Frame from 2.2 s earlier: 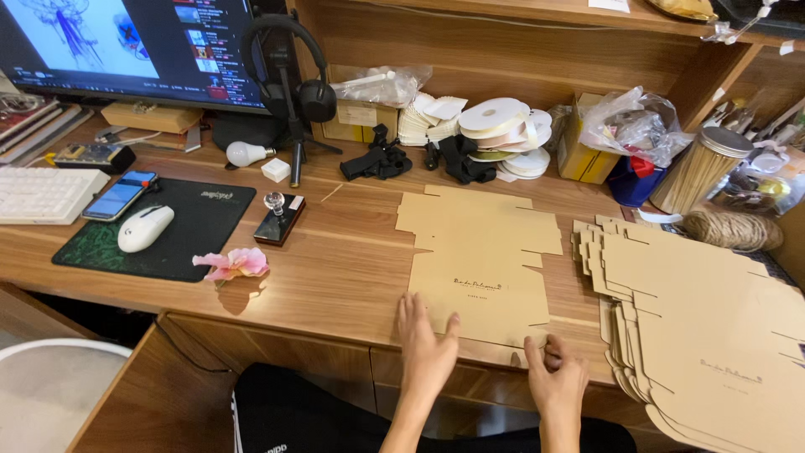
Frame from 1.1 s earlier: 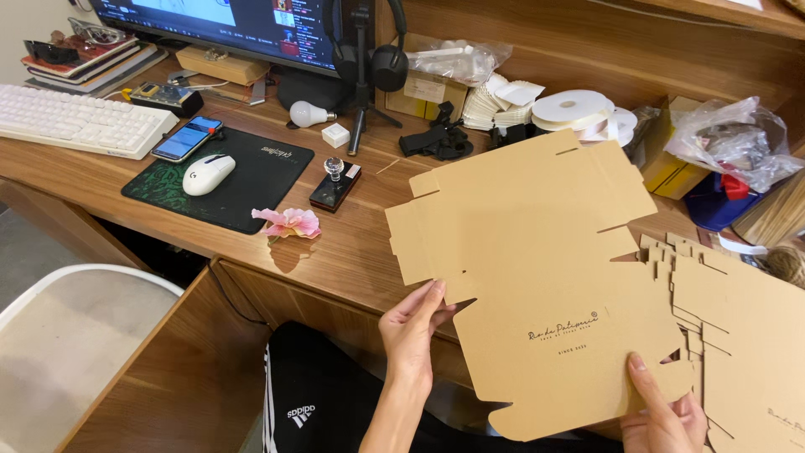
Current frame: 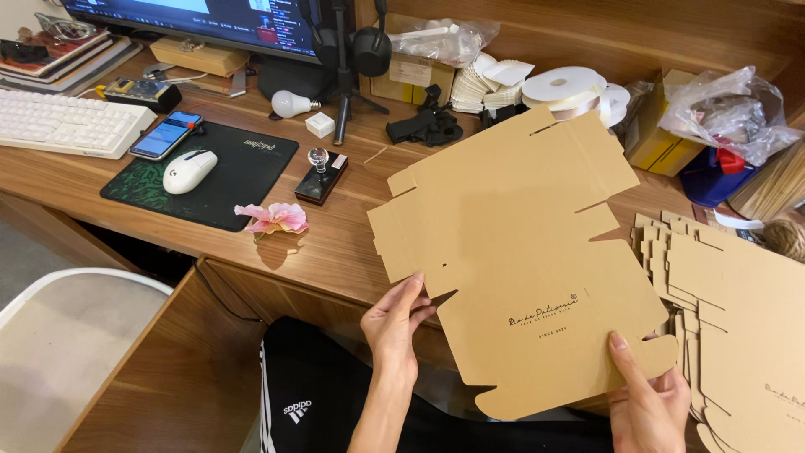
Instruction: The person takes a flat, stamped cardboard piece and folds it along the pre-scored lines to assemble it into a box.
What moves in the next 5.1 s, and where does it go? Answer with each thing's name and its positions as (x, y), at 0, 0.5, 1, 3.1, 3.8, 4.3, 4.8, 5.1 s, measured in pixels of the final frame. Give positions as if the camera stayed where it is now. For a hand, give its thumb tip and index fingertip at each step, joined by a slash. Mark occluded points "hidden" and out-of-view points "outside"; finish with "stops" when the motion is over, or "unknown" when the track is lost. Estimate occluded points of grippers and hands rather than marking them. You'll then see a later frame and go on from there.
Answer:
stamped brown cardboard box blank: (518, 258) (522, 262) (517, 259) (565, 260) (566, 176) (510, 274) (504, 250) (502, 250)
left hand: (422, 283)/(420, 281) (423, 285)/(424, 281) (427, 282)/(428, 277) (403, 247)/(453, 218) (428, 228)/(389, 216) (447, 309)/(433, 285) (455, 308)/(452, 316) (454, 311)/(450, 319)

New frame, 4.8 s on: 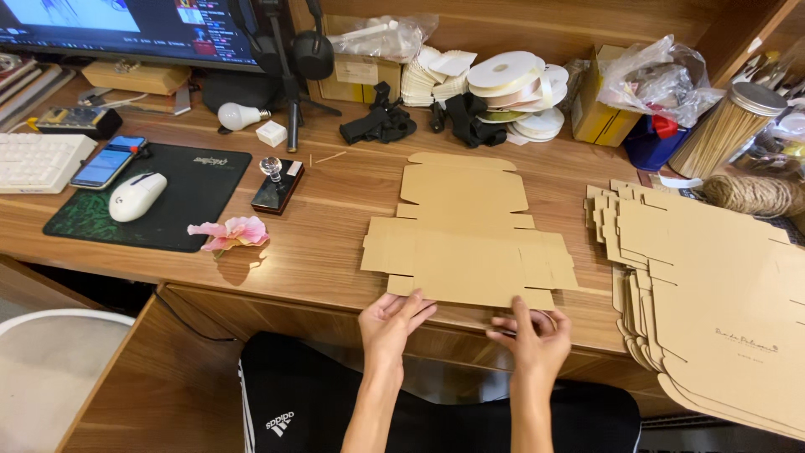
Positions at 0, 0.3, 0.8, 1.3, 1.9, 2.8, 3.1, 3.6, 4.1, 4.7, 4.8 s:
stamped brown cardboard box blank: (464, 234) (463, 234) (461, 233) (462, 233) (449, 229) (466, 245) (475, 222) (481, 197) (490, 207) (482, 199) (481, 203)
left hand: (424, 297)/(421, 305) (423, 299)/(420, 307) (420, 300)/(412, 302) (423, 305)/(425, 284) (450, 304)/(455, 306) (462, 320)/(470, 331) (468, 322)/(469, 333) (479, 323)/(492, 334) (476, 318)/(485, 314) (476, 316)/(482, 314) (461, 312)/(467, 323)
right hand: (521, 304)/(545, 314) (517, 306)/(539, 314) (517, 311)/(517, 309) (513, 310)/(517, 312) (499, 307)/(505, 309) (565, 314)/(583, 308) (572, 316)/(597, 310) (571, 303)/(580, 302) (566, 302)/(577, 313) (558, 319)/(566, 305) (601, 335)/(585, 309)

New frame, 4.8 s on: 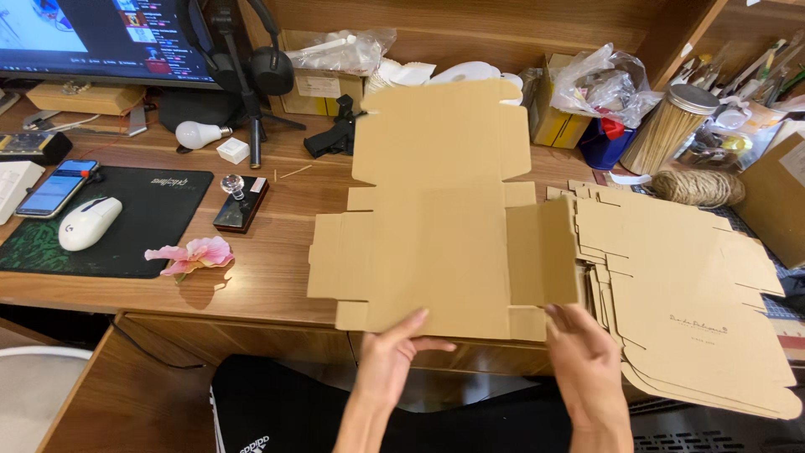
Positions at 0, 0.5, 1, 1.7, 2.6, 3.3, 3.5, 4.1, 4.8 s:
stamped brown cardboard box blank: (440, 211) (474, 235) (474, 235) (475, 236) (469, 241) (93, 198) outside (217, 191) (444, 214)
thin cardboard scrap strip: hidden hidden hidden hidden hidden (431, 269) (355, 185) hidden hidden
left hand: (427, 321)/(433, 331) (442, 333)/(443, 349) (442, 333)/(442, 348) (442, 333)/(441, 348) (441, 332)/(440, 338) (215, 301)/(150, 287) (116, 324)/(81, 325) (297, 288)/(265, 287) (380, 302)/(367, 307)
right hand: (560, 332)/(544, 307) (544, 319)/(546, 304) (544, 323)/(557, 306) (544, 322)/(554, 308) (524, 335)/(542, 310) (438, 280)/(434, 287) (359, 195)/(357, 207) (436, 266)/(410, 258) (520, 310)/(562, 304)

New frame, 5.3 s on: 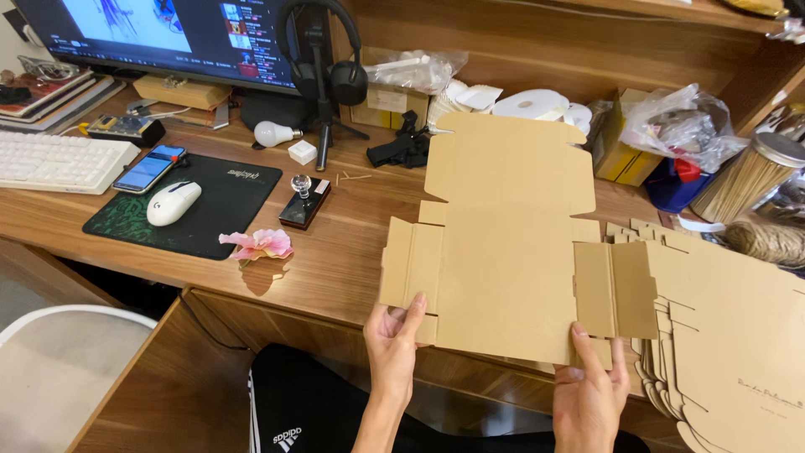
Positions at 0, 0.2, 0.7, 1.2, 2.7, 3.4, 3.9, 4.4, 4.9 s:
left hand: (423, 305)/(408, 310) (422, 306)/(398, 274) (429, 303)/(422, 302) (431, 312)/(426, 289) (436, 307)/(412, 334) (443, 309)/(452, 322) (444, 310)/(453, 329) (445, 312)/(454, 324) (453, 312)/(457, 309)
right hand: (578, 338)/(618, 343) (578, 339)/(620, 343) (584, 337)/(618, 337) (547, 328)/(570, 325) (556, 329)/(582, 319) (558, 332)/(582, 326) (559, 332)/(577, 326) (561, 333)/(584, 323) (561, 332)/(583, 320)

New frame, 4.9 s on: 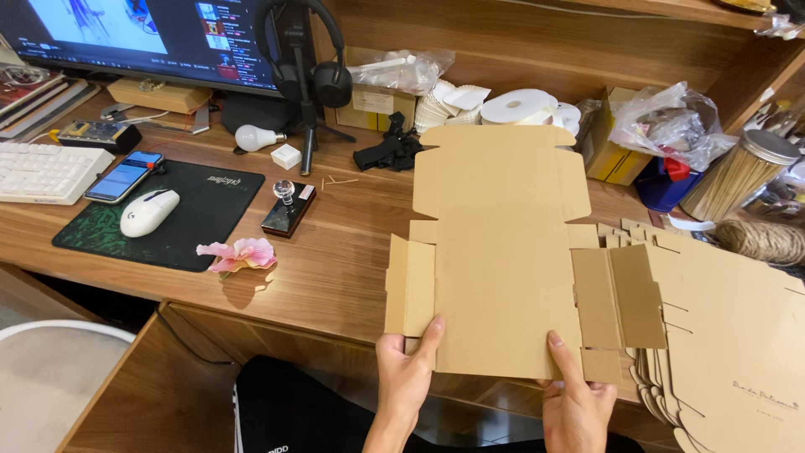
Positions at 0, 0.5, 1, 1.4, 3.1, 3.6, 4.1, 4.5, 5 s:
stamped brown cardboard box blank: (502, 247) (496, 249) (493, 248) (493, 256) hidden (489, 251) (465, 264) (486, 275) (487, 280)
left hand: (441, 325)/(446, 320) (438, 325)/(438, 314) (433, 326)/(425, 309) (436, 329)/(431, 320) (359, 188)/(346, 166) (390, 295)/(430, 281) (399, 329)/(414, 309) (419, 348)/(428, 309) (433, 359)/(424, 312)
right hand: (553, 342)/(576, 328) (549, 343)/(570, 328) (540, 342)/(566, 330) (536, 345)/(549, 342) unknown

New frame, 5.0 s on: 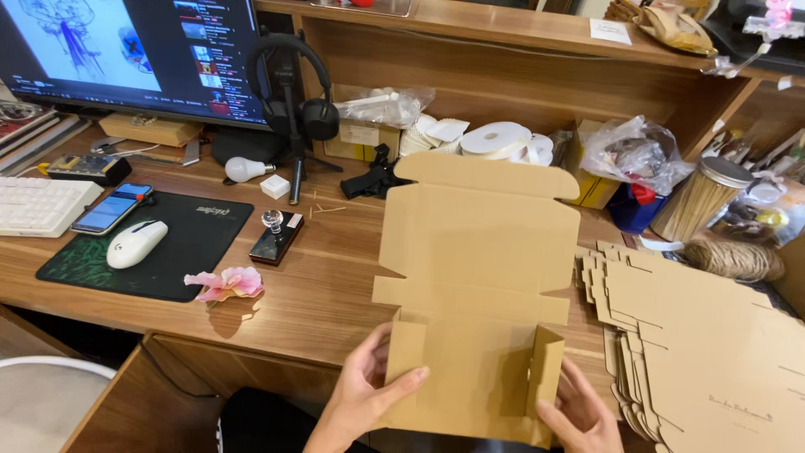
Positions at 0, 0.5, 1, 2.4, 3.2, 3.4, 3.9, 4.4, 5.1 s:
stamped brown cardboard box blank: (474, 302) (487, 319) (489, 312) (498, 306) (498, 307) (495, 307) (494, 324) (481, 323) (519, 336)
left hand: (425, 380)/(416, 335) (434, 395)/(427, 340) (442, 376)/(415, 324) (453, 372)/(402, 310) (443, 367)/(397, 307) (444, 368)/(407, 312) (437, 360)/(430, 338) (419, 345)/(414, 351) (438, 366)/(437, 331)
right hand: (543, 408)/(556, 356) (575, 390)/(583, 352) (567, 377)/(585, 357) (568, 369)/(567, 349) (571, 364)/(573, 352) (565, 364)/(566, 350) (563, 369)/(566, 355) (547, 366)/(555, 352) (591, 365)/(613, 347)

